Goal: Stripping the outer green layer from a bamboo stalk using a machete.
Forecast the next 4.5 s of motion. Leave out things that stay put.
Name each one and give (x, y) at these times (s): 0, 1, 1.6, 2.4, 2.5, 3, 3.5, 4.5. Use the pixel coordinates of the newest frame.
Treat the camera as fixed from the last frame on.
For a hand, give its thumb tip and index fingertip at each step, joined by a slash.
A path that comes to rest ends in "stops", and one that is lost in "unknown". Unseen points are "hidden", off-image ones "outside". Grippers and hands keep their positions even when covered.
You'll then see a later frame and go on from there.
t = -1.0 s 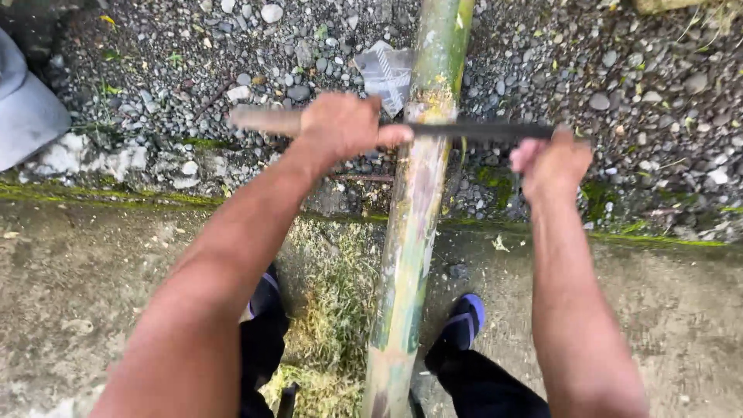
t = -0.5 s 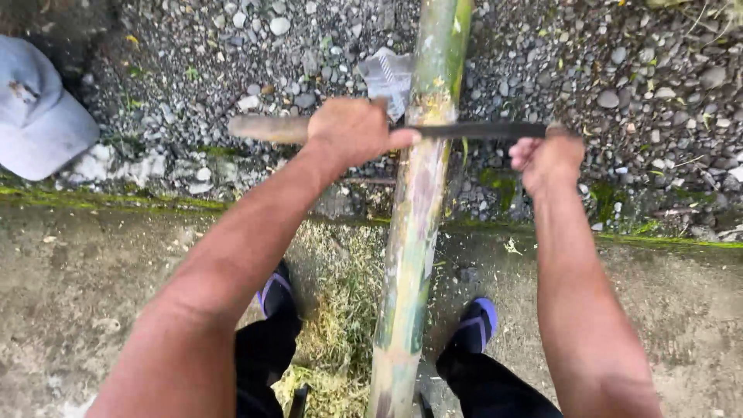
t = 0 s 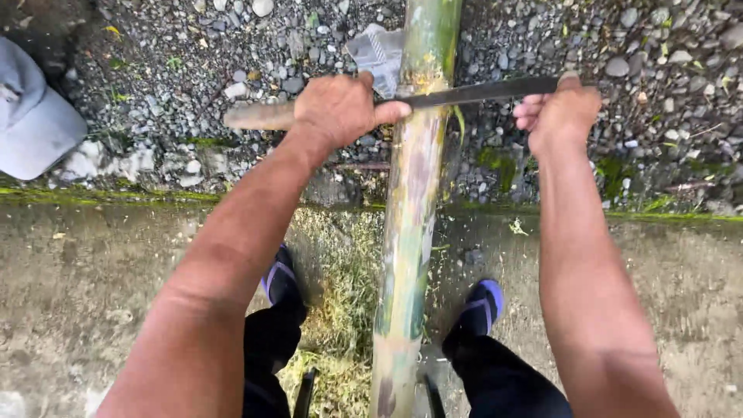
machete with wooden handle: (411, 102) (382, 108) (373, 169) (402, 116) (398, 134) (397, 140) (386, 119) (378, 109)
left hand: (406, 116)/(353, 101) (387, 124)/(340, 129) (372, 187)/(327, 180) (386, 137)/(335, 147) (386, 152)/(337, 157) (380, 143)/(326, 146) (379, 137)/(323, 145) (366, 140)/(312, 161)
right hand: (573, 80)/(550, 95) (370, 298)/(416, 246) (369, 299)/(409, 251) (365, 307)/(406, 251) (365, 306)/(407, 250) (364, 304)/(409, 251) (363, 304)/(407, 251) (362, 302)/(402, 249)

